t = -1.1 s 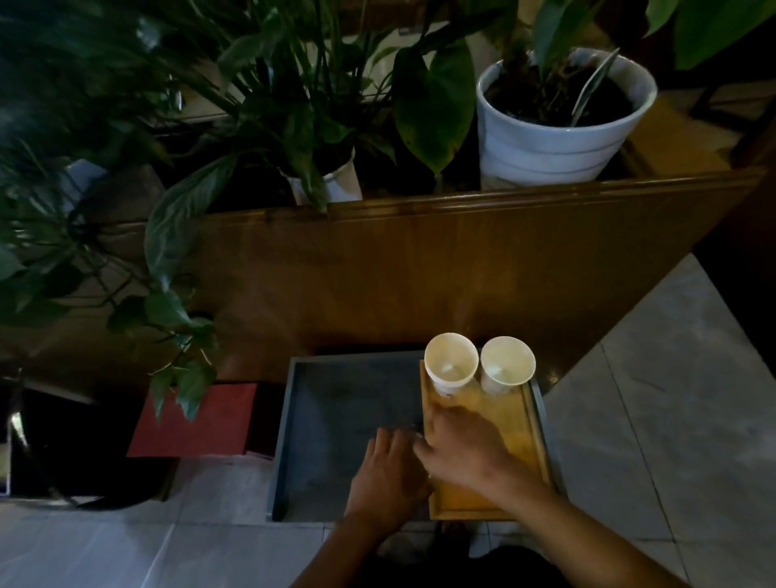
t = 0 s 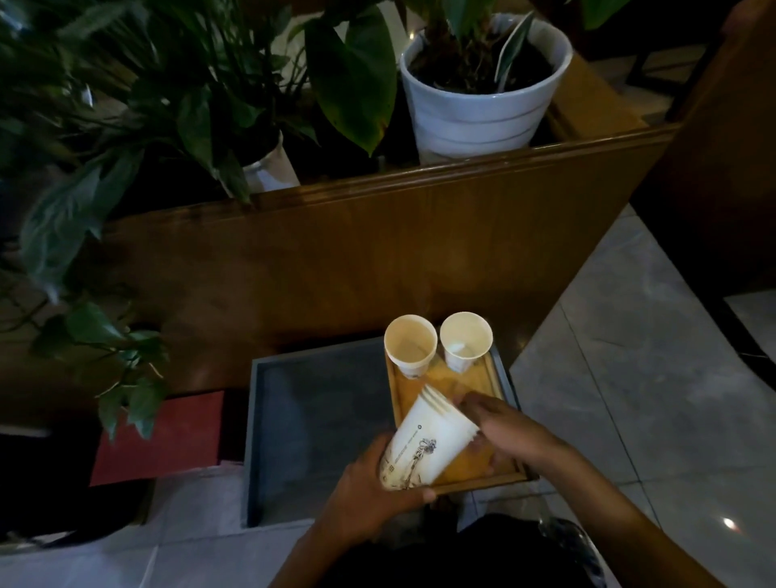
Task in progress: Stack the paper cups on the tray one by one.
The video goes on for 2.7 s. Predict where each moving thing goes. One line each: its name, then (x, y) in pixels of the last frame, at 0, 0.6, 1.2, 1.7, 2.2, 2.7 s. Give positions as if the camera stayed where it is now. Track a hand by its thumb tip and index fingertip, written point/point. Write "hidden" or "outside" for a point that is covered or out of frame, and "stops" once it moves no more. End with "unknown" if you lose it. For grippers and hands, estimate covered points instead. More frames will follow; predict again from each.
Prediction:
stack of white printed paper cups: (427, 440) (478, 353) (473, 318) (461, 344) (456, 343) (457, 333)
left hand: (434, 503)/(410, 439) (406, 467)/(383, 422) (348, 509)/(325, 471) (345, 515)/(327, 473) stops
right hand: (450, 400)/(443, 411) (491, 361)/(478, 289) (483, 344)/(450, 281) (481, 369)/(442, 324) (471, 372)/(436, 318) (442, 382)/(434, 365)

